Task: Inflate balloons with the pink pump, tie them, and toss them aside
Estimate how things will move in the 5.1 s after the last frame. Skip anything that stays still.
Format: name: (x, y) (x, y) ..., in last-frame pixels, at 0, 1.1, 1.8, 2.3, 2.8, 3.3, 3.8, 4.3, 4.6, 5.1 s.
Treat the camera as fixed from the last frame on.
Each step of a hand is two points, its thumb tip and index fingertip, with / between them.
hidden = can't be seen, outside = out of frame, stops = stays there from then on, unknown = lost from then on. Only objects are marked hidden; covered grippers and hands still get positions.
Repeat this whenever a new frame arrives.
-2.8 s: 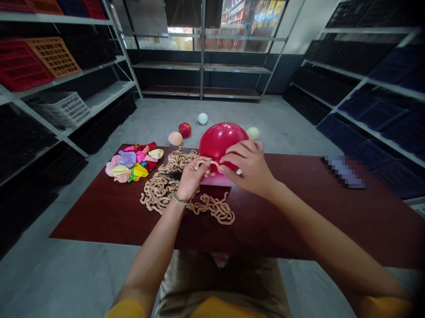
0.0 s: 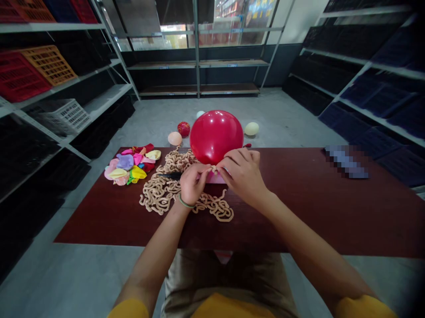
red inflated balloon: (216, 137) (219, 143) (219, 144) (213, 130) (235, 115) (225, 145) stops
pink hand pump: (212, 178) (212, 178) (212, 178) (212, 178) (212, 178) (212, 178) (203, 177) (203, 179) (201, 180) (194, 184)
short beige cord piece: (214, 169) (220, 173) (225, 175) (219, 167) (227, 150) hidden hidden hidden hidden hidden
left hand: (208, 170)/(209, 169) (214, 169)/(214, 171) (217, 171)/(217, 173) (214, 168)/(214, 170) (225, 146)/(224, 144) (208, 146)/(208, 143) (152, 175)/(156, 171) (110, 184)/(111, 181) (120, 180)/(120, 181) (124, 182)/(125, 181)
right hand: (220, 165)/(221, 168) (226, 170)/(222, 163) (234, 170)/(231, 168) (232, 169)/(231, 157) (242, 141)/(239, 126) (241, 150)/(234, 145) (214, 182)/(211, 170) (215, 184)/(212, 173) (213, 185)/(210, 173) (209, 186)/(204, 174)

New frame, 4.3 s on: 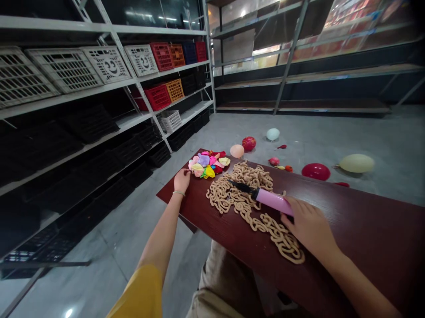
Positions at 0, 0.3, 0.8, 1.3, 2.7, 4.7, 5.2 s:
pink hand pump: (271, 200) (268, 200) (261, 202) (268, 204) (305, 203) (305, 202) (322, 202)
pale yellow balloon: (197, 167) (197, 167) (197, 170) (217, 185) (244, 167) hidden (228, 160)
peach uninflated balloon: (199, 172) (199, 172) (202, 175) (222, 189) stops
left hand: (190, 172)/(190, 170) (196, 172)/(195, 172) (200, 174)/(199, 174) (217, 184)/(218, 185) (252, 165)/(254, 162) unknown
right hand: (285, 212)/(284, 198) (281, 211)/(282, 198) (277, 211)/(274, 195) (280, 212)/(279, 197) (312, 216)/(307, 197) (312, 216)/(313, 202) (324, 215)/(328, 200)

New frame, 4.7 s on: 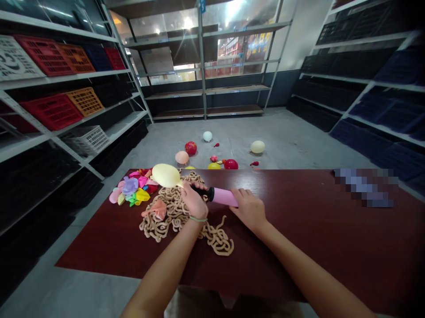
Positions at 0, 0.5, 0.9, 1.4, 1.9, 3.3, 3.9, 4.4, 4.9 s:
pink hand pump: (222, 196) (227, 193) (225, 194) (221, 195) (226, 195) (231, 192) (221, 197) (228, 194) (218, 200)
pale yellow balloon: hidden (148, 180) (165, 177) (164, 184) (147, 179) (135, 184) (162, 169) (131, 183) (154, 167)
right hand: (233, 202)/(231, 191) (240, 198)/(239, 186) (236, 200)/(235, 191) (235, 200)/(234, 190) (238, 200)/(239, 191) (242, 196)/(240, 186) (232, 205)/(230, 195) (241, 200)/(239, 190) (230, 207)/(228, 196)

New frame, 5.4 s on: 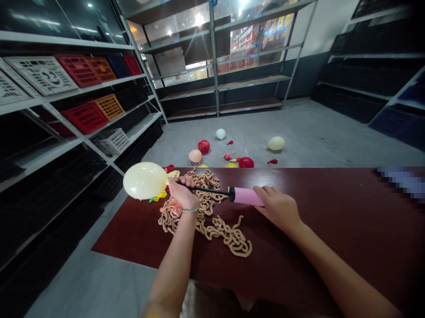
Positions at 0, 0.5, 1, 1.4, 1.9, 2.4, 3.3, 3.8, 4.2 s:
pale yellow balloon: (145, 180) (161, 173) (161, 178) (156, 178) (160, 178) (148, 179) (146, 178) (156, 181) (146, 171)
left hand: (179, 176)/(180, 181) (193, 175)/(193, 180) (195, 177)/(196, 182) (189, 173)/(191, 180) (192, 176)/(194, 182) (184, 173)/(186, 179) (187, 174)/(189, 180) (193, 176)/(198, 183) (191, 174)/(195, 181)
right hand: (257, 200)/(256, 189) (255, 199)/(252, 188) (252, 202)/(251, 190) (256, 198)/(255, 187) (251, 204)/(249, 193) (258, 198)/(256, 187) (259, 196)/(259, 185) (250, 205)/(249, 193) (261, 198)/(260, 187)

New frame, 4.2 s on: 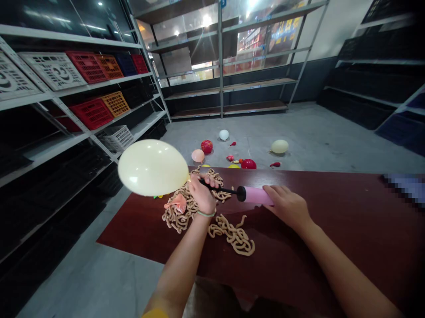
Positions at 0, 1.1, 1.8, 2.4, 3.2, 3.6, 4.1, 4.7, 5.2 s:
pink hand pump: (252, 195) (244, 195) (242, 195) (233, 200) (234, 210) (255, 226) (233, 209) (264, 229) (236, 211)
pale yellow balloon: (153, 167) (139, 181) (163, 164) (170, 174) (177, 166) (179, 165) (178, 166) (170, 170) (173, 167)
left hand: (197, 172)/(201, 179) (182, 173)/(184, 179) (202, 175)/(204, 181) (203, 180)/(204, 185) (208, 178)/(208, 184) (209, 179)/(209, 183) (207, 179)/(208, 184) (204, 174)/(206, 180) (206, 173)/(207, 179)
right hand: (265, 199)/(264, 188) (258, 201)/(255, 189) (257, 203)/(254, 190) (247, 210)/(246, 200) (245, 226)/(232, 205) (274, 247)/(251, 220) (246, 226)/(230, 203) (283, 248)/(260, 221) (248, 230)/(234, 206)

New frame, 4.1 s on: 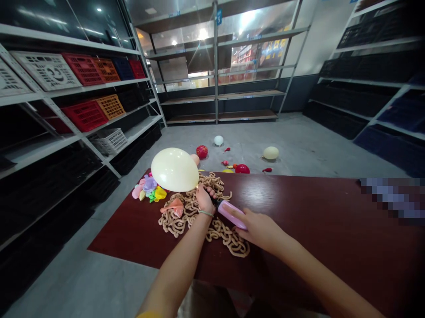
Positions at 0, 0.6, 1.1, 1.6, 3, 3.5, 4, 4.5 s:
pink hand pump: (229, 212) (258, 231) (232, 214) (233, 214) (250, 227) (226, 208) (242, 219) (231, 207)
pale yellow balloon: (175, 170) (168, 173) (171, 171) (165, 175) (164, 171) (170, 164) (163, 171) (157, 173)
left hand: (204, 183)/(204, 188) (201, 178)/(203, 184) (203, 177)/(204, 183) (198, 176)/(201, 182) (195, 173)/(199, 179) (200, 174)/(205, 182) (195, 175)/(201, 181) (191, 175)/(197, 180)
right hand: (241, 228)/(226, 207) (275, 249)/(254, 223) (244, 232)/(230, 209) (244, 229)/(229, 207) (265, 244)/(247, 219) (236, 223)/(225, 202) (250, 233)/(237, 213) (241, 220)/(232, 200)

